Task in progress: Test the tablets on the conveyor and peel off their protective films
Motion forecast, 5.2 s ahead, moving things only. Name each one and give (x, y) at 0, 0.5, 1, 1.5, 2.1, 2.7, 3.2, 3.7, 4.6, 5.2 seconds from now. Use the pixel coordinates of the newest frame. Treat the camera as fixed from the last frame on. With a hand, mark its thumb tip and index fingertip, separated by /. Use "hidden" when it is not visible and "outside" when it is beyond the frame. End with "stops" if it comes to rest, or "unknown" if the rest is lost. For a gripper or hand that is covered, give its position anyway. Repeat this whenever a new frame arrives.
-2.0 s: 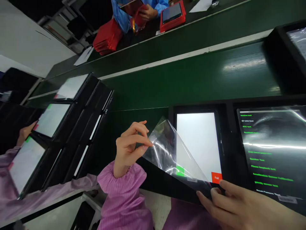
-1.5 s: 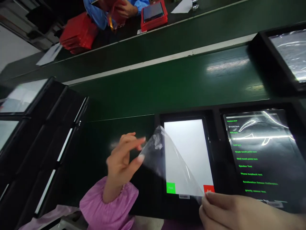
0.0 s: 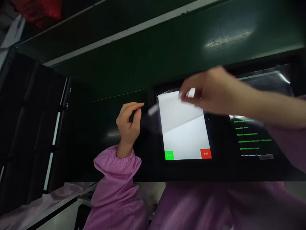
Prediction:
small clear protective film: (175, 112) (183, 52) (180, 57) (181, 58) (185, 58) (182, 89) (180, 107) (185, 130) stops
left hand: (137, 109)/(144, 106) (142, 110)/(147, 107) (144, 111)/(150, 109) (145, 111)/(150, 108) (146, 111)/(151, 109) (158, 122)/(150, 100) (168, 152)/(136, 113) (176, 159)/(171, 140) (195, 86)/(191, 88) (191, 86)/(189, 90)
right hand: (186, 100)/(181, 101) (211, 28)/(212, 31) (207, 37)/(212, 37) (207, 42)/(210, 42) (209, 45)/(211, 44) (202, 84)/(209, 81) (209, 124)/(203, 114) (292, 152)/(296, 137) (214, 87)/(215, 87) (214, 88)/(214, 85)

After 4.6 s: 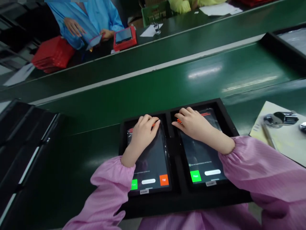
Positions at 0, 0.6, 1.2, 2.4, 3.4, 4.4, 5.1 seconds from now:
left hand: (158, 122)/(158, 121) (156, 121)/(157, 123) (157, 121)/(157, 122) (129, 200)/(134, 184) (139, 135)/(142, 131) (140, 137)/(142, 132) (148, 141)/(146, 131)
right hand: (172, 122)/(176, 120) (173, 122)/(175, 119) (173, 123)/(175, 118) (208, 192)/(201, 186) (181, 127)/(184, 126) (186, 127)/(184, 124) (221, 132)/(213, 122)

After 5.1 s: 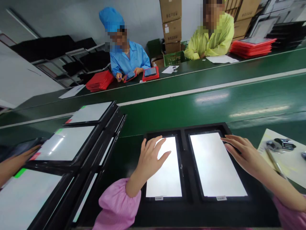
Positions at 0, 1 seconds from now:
left hand: (166, 150)/(165, 142) (175, 156)/(173, 148)

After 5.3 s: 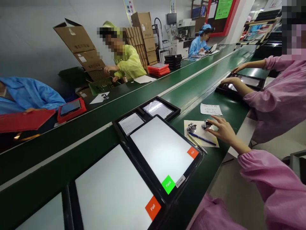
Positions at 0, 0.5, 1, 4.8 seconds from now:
large clear protective film: (164, 152) (164, 152) (164, 152) (169, 144)
right hand: (205, 126)/(207, 120) (206, 127)/(205, 121) (202, 118)/(200, 105) (166, 131)/(168, 141)

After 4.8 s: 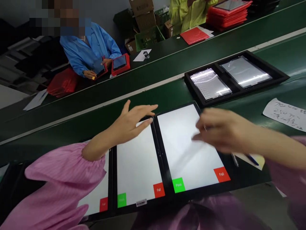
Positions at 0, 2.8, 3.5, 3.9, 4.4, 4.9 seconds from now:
large clear protective film: (194, 144) (182, 143) stops
large clear protective film: (138, 166) (138, 166) (131, 162) (126, 159) (135, 167) (138, 166)
left hand: (150, 119)/(156, 107) (105, 134)/(116, 129) (105, 136)/(109, 121) (94, 129)/(101, 127) (112, 149)/(116, 146) (121, 152)/(122, 146)
right hand: (198, 135)/(195, 144) (129, 164)/(139, 175) unknown

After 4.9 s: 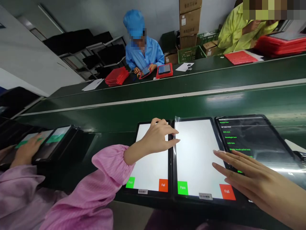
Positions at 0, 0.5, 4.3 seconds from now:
large clear protective film: (149, 163) (149, 163) (141, 133)
left hand: (178, 141)/(177, 136) (178, 151)/(178, 138) (92, 146)/(97, 151)

